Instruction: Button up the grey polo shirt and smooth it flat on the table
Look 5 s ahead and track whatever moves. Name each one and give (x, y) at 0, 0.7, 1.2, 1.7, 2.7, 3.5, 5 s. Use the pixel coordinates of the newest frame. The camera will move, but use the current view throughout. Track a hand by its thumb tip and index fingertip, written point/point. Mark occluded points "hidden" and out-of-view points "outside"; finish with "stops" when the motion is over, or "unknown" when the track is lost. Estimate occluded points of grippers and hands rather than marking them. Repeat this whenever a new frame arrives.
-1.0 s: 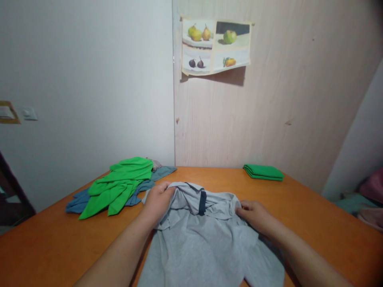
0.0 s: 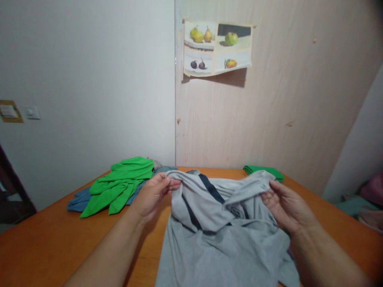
grey polo shirt: (221, 236) (218, 232) (221, 234) (218, 231) (210, 233) (214, 233) (212, 229)
left hand: (174, 178)/(174, 179) (186, 217)/(186, 211) (179, 203)/(177, 207) (178, 202)/(175, 198) (173, 185)/(171, 188) (192, 225)/(191, 208) (204, 263)/(204, 246)
right hand: (270, 183)/(269, 180) (246, 206)/(254, 212) (268, 185)/(267, 181) (239, 202)/(238, 204) (239, 209)/(235, 209) unknown

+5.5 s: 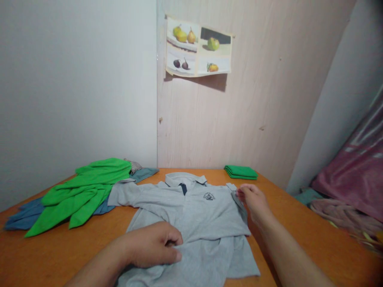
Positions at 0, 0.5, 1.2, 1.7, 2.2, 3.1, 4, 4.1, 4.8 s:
grey polo shirt: (190, 228) (191, 228) (193, 233) (192, 238) (190, 240) (188, 249) (190, 247) (191, 250) (194, 251)
left hand: (178, 261)/(173, 262) (174, 237)/(177, 227) (179, 247)/(174, 248) (183, 248)/(180, 247) (176, 247)/(173, 236) (169, 223)/(169, 214) (174, 225)/(168, 203) (174, 225)/(168, 203) (180, 217)/(176, 216)
right hand: (239, 187)/(241, 189) (210, 217)/(211, 218) (213, 217)/(223, 223) (213, 224)/(222, 228) (207, 228)/(211, 232) (215, 207)/(215, 209) unknown

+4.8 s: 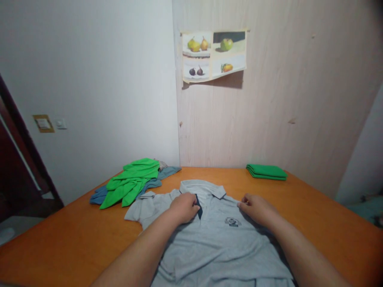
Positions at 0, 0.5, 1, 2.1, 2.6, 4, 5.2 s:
grey polo shirt: (212, 239) (212, 236) (211, 233) (208, 231) (207, 233) (207, 231) (208, 229)
right hand: (240, 204)/(245, 207) (239, 206)/(243, 208) (228, 196)/(229, 193) (209, 188)/(209, 187) (209, 198)/(209, 198) (206, 206)/(207, 209) (206, 203)/(206, 205)

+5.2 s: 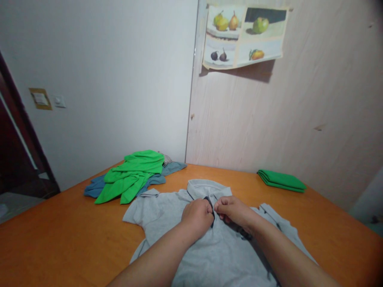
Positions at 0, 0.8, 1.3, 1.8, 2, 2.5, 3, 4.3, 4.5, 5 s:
left hand: (207, 216)/(210, 216) (209, 215)/(212, 218) (208, 208)/(211, 210) (208, 209)/(211, 211) (208, 211)/(211, 211) (212, 209)/(209, 204) (211, 208)/(207, 200) (209, 216)/(209, 202) (207, 214)/(210, 204) (205, 211)/(207, 206)

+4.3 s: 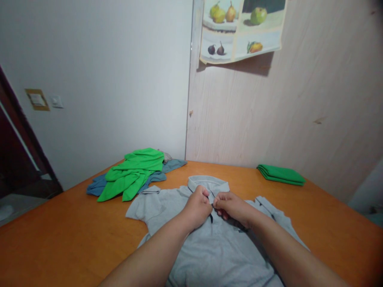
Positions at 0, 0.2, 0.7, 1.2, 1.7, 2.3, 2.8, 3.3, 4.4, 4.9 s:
left hand: (209, 210)/(209, 197) (207, 208)/(210, 199) (206, 206)/(207, 201) (210, 210)/(211, 198) (205, 204)/(204, 201) (209, 197)/(209, 197) (209, 197)/(211, 197) (209, 199)/(212, 198) (213, 194)/(216, 196) (214, 197)/(216, 197)
right hand: (216, 206)/(216, 208) (217, 204)/(219, 207) (221, 201)/(221, 202) (225, 197)/(223, 199) (231, 202)/(229, 206) (229, 204)/(228, 205) (224, 200)/(221, 193) (223, 200)/(221, 200) (221, 192)/(221, 193) (221, 195)/(222, 198)

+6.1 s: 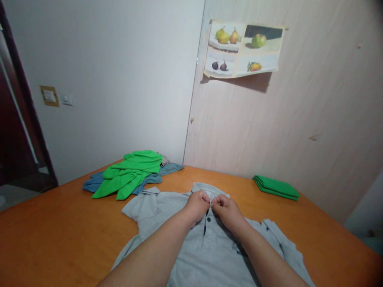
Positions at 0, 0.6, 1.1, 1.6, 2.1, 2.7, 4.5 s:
right hand: (213, 205)/(213, 206) (213, 206)/(212, 207) (211, 206)/(212, 206) (211, 204)/(214, 204) (211, 205)/(214, 203) (210, 205)/(213, 205) (234, 202)/(239, 208)

